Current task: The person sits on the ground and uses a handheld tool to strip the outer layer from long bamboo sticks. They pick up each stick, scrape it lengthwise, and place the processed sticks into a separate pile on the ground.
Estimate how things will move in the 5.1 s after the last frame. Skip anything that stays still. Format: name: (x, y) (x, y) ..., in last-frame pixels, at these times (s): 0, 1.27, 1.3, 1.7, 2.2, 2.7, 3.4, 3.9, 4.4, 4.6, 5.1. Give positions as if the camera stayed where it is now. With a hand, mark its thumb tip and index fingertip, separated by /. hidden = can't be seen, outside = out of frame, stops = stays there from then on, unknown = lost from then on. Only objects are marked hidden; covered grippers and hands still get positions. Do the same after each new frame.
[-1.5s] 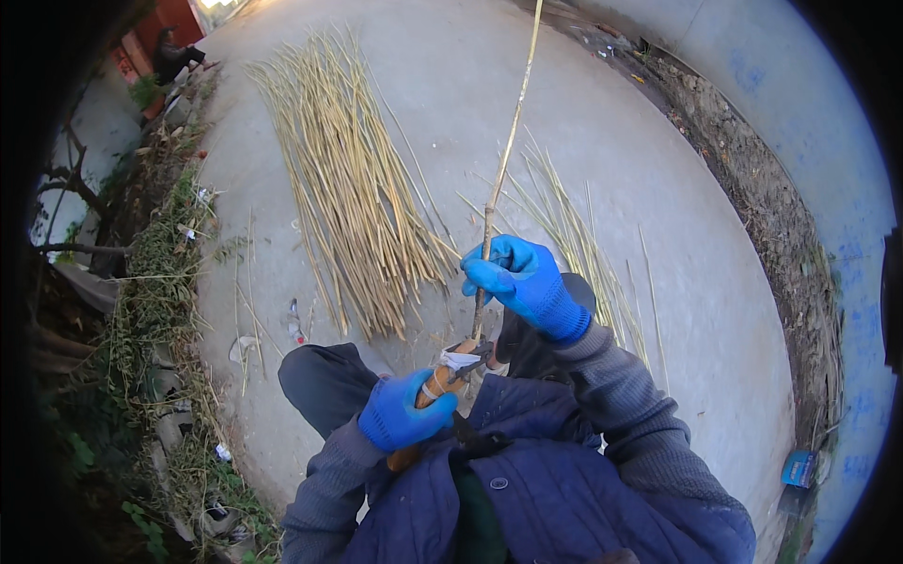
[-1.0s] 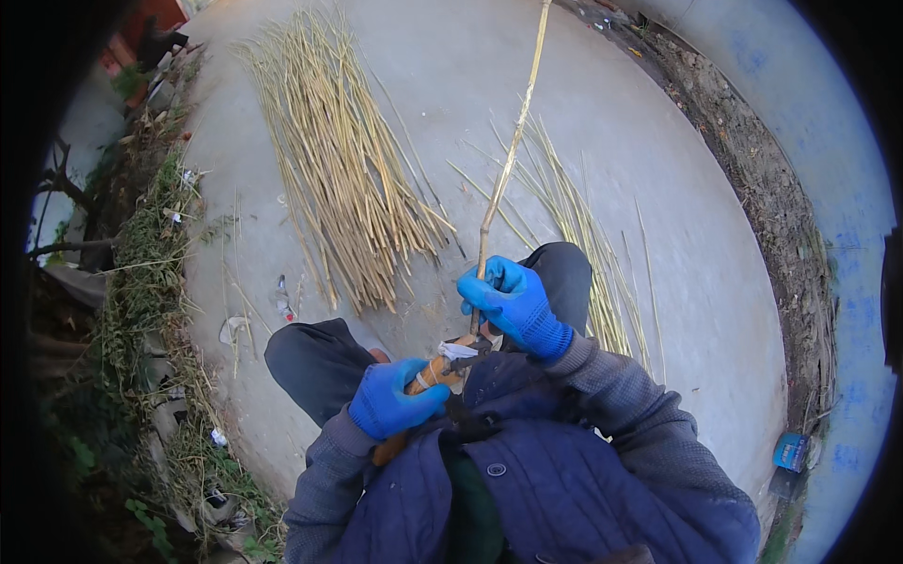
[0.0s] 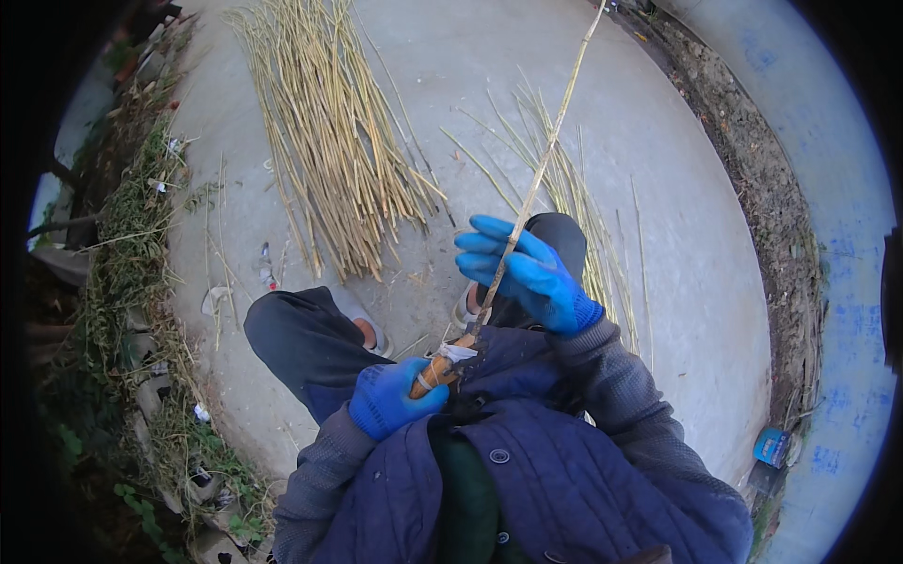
wooden-handled stripping tool: (435, 372) (437, 337) (438, 337) (432, 359) (436, 281) (381, 231) (368, 245) (299, 231) (340, 249) (399, 251) (243, 250)
long pale bamboo stick: (545, 158) (519, 137) (523, 132) (527, 147) (508, 141) (376, 114) (308, 127) (352, 204) (367, 189) (387, 147) (358, 275)
left hand: (443, 395)/(428, 367) (447, 361)/(437, 341) (446, 361)/(436, 343) (442, 384)/(428, 362) (443, 299)/(442, 282) (391, 207)/(396, 201) (362, 205)/(370, 202) (285, 195)/(295, 189) (344, 205)/(356, 206) (407, 216)/(418, 214) (230, 220)/(238, 217)
right hand: (519, 254)/(482, 240) (531, 136)/(477, 145) (536, 130)/(479, 136) (552, 99)/(502, 116) (520, 97)/(470, 116) (434, 249)/(428, 226) (450, 279)/(443, 250) (528, 341)/(516, 306) (502, 315)/(500, 309) (519, 309)/(522, 305) (557, 370)/(547, 349)

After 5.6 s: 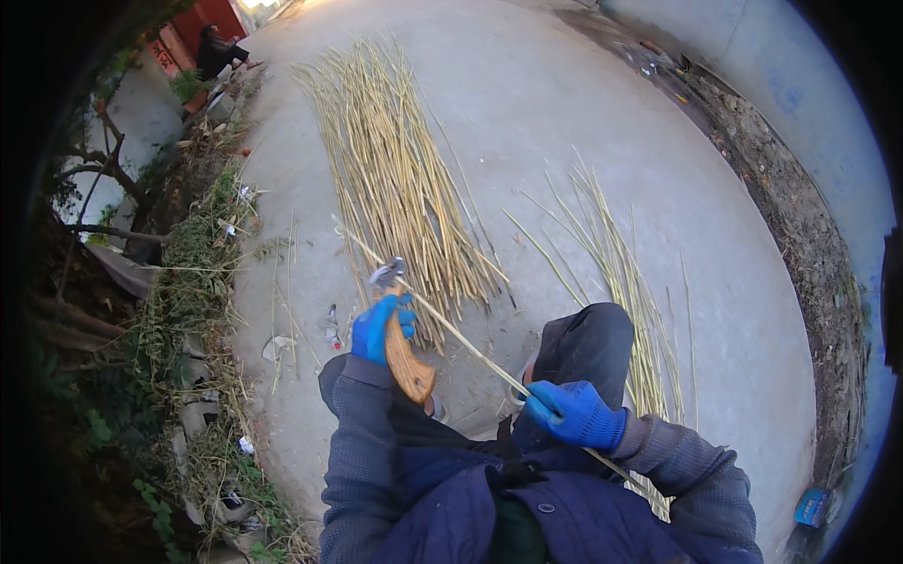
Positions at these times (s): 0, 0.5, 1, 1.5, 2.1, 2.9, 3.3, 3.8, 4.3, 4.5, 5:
wooden-handled stripping tool: (395, 331) (318, 316) (377, 316) (374, 313) (424, 318) (411, 293) (403, 288) (394, 309) (437, 437) (439, 448) (434, 435)
long pale bamboo stick: (487, 361) (593, 318) (696, 451) (685, 525) hidden hidden hidden hidden hidden hidden hidden
thin bamboo stick with dark end: (460, 176) (460, 176) (460, 176) (460, 176) (460, 176) (460, 176) (468, 162) (480, 131) (464, 194) (458, 199) (439, 243)
left hand: (384, 299)/(392, 295) (314, 288)/(322, 284) (393, 288)/(394, 288) (404, 296)/(399, 297) (434, 298)/(440, 295) (418, 295)/(425, 301) (409, 282)/(414, 292) (398, 274)/(406, 278) (461, 413)/(466, 419) (464, 425)/(468, 430) (452, 418)/(455, 419)
right hand: (527, 410)/(523, 396) (650, 393)/(648, 382) (666, 418)/(668, 420) (670, 535)/(672, 533) (626, 281)/(629, 269) (507, 286)/(516, 285) (526, 284)/(530, 284) (529, 217)/(525, 227) (486, 283)/(477, 290) (475, 289)/(466, 297) (456, 337)/(452, 346)

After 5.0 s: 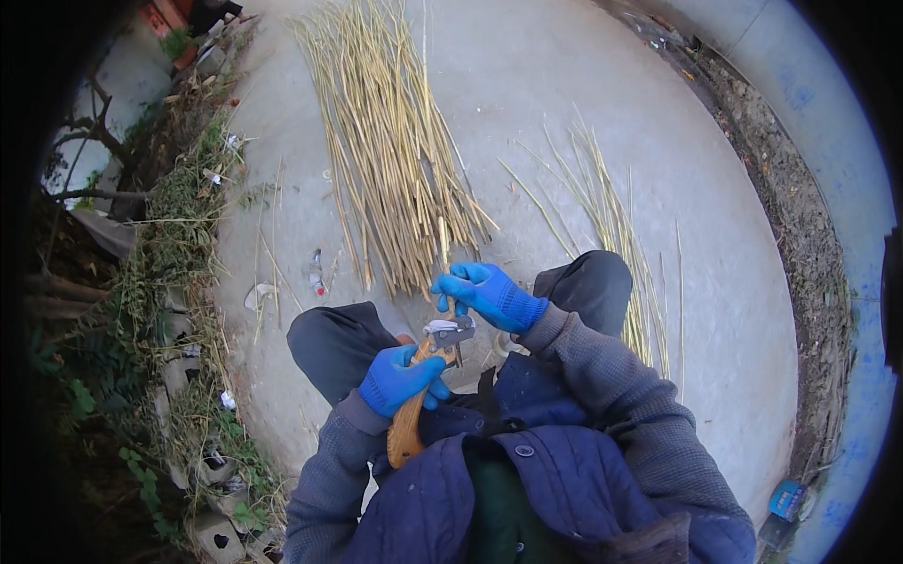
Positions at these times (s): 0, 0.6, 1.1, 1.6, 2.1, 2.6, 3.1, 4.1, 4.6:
wooden-handled stripping tool: (419, 381) (433, 386) (441, 335) (376, 220) (428, 243) (426, 241) (381, 233) (370, 198) (518, 285)
thin bamboo stick with dark end: (433, 176) (443, 194) (452, 197) (427, 215) (466, 228) (481, 232) (491, 285) (458, 243) (532, 247)
left hand: (440, 361)/(442, 364) (455, 373)/(453, 376) (462, 304)/(465, 311) (374, 175)/(380, 177) (431, 200)/(434, 203) (427, 197)/(432, 200) (378, 195)/(385, 197) (373, 163)/(380, 168) (531, 244)/(532, 250)
right hand: (447, 274)/(442, 285) (446, 248)/(433, 269) (485, 330)/(477, 328) (563, 393)/(560, 382) (534, 315)/(538, 311) (588, 358)/(581, 325) (570, 378)/(571, 372) (582, 404)/(579, 391) (564, 309)/(561, 298)

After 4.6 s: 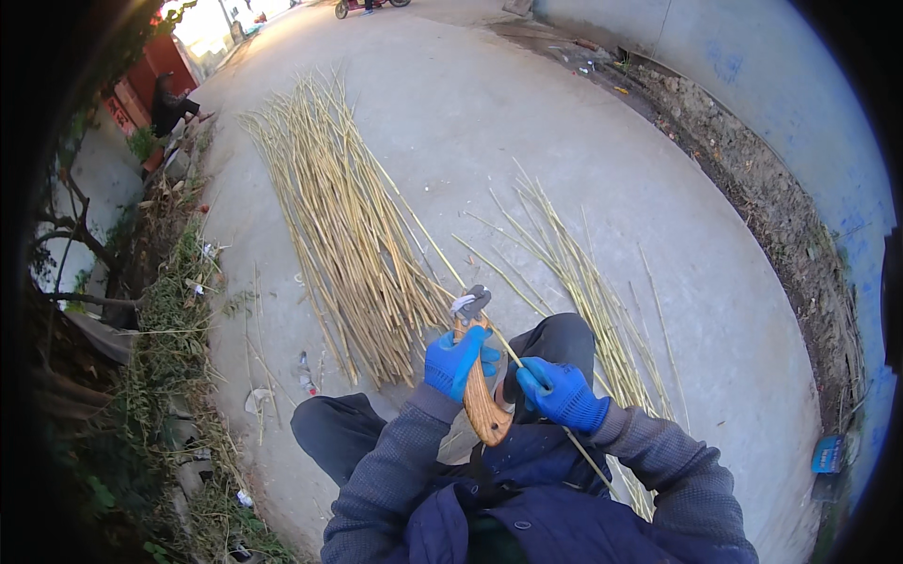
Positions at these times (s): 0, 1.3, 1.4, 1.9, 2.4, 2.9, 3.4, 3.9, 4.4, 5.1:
wooden-handled stripping tool: (474, 367) (253, 317) (283, 321) (330, 331) (350, 332) (410, 376) (408, 387) (334, 357) stops
thin bamboo stick with dark end: (487, 324) (592, 302) (620, 346) (657, 444) (675, 453) hidden hidden hidden hidden hidden
thick yellowish bamboo stick: hidden hidden hidden hidden hidden hidden (410, 231) (410, 231) (410, 231) (401, 214)
left hand: (477, 327)/(483, 331) (243, 288)/(248, 282) (275, 292)/(282, 286) (341, 298)/(337, 298) (364, 303)/(359, 301) (419, 344)/(424, 346) (429, 380)/(434, 370) (335, 331)/(346, 332) (334, 338)/(346, 344) (333, 327)/(344, 326)
right hand: (521, 380)/(518, 369) (674, 449)/(675, 450) (672, 441)/(674, 444) (649, 454)/(647, 454) (684, 472)/(686, 473) (708, 399)/(718, 389) (443, 350)/(431, 332) (465, 318)/(466, 322) (449, 318)/(455, 311) (420, 275)/(430, 287)

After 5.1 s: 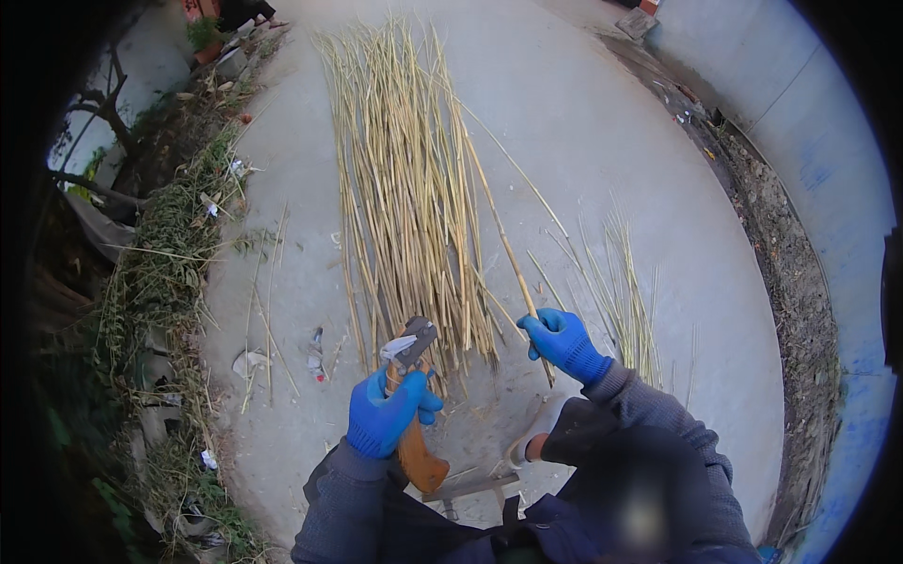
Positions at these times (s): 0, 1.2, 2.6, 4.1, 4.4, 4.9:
wooden-handled stripping tool: (405, 405) (438, 400) (449, 398) (491, 553) (496, 555) (513, 558)
thick yellowish bamboo stick: (497, 219) (505, 264) (496, 242) (607, 273) (606, 296) (656, 342)
left hand: (417, 377)/(425, 371) (450, 397)/(453, 387) (464, 389)/(463, 383) (517, 556)/(514, 545) (522, 560)/(518, 548) outside/(507, 552)
right hand: (525, 322)/(529, 338) (546, 378)/(550, 377) (528, 363)/(532, 362) (607, 460)/(579, 445) (604, 473)/(577, 458) (696, 426)/(661, 401)

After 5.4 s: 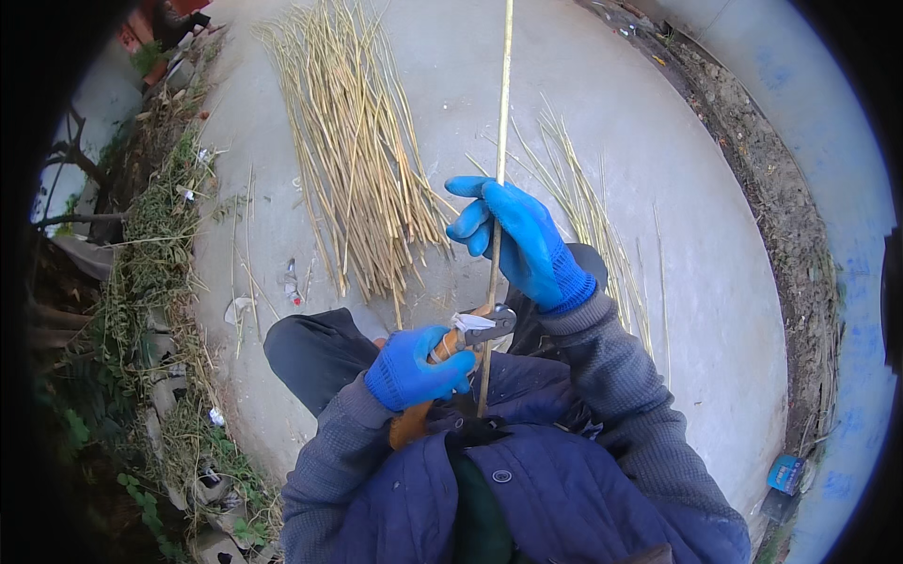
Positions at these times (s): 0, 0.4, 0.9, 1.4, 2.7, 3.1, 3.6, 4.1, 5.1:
wooden-handled stripping tool: (442, 355) (431, 344) (433, 346) (414, 303) (268, 265) (402, 283) (312, 265) (374, 284) (323, 256)
thick yellowish bamboo stick: (501, 169) (465, 175) (473, 184) (437, 161) (346, 274) (426, 243) (384, 276) (450, 293) (680, 404)
left hand: (470, 360)/(465, 358) (457, 344)/(457, 335) (457, 342)/(458, 333) (439, 272)/(440, 269) (257, 226)/(268, 228) (392, 239)/(405, 243) (303, 224)/(317, 226) (363, 238)/(375, 244) (331, 219)/(336, 220)
right hand: (501, 189)/(459, 189) (463, 211)/(445, 220) (457, 218)/(463, 229) (467, 212)/(463, 190) (555, 398)/(555, 388) (486, 321)/(486, 316) (549, 389)/(538, 366) (527, 368)/(535, 365) (642, 370)/(647, 373)

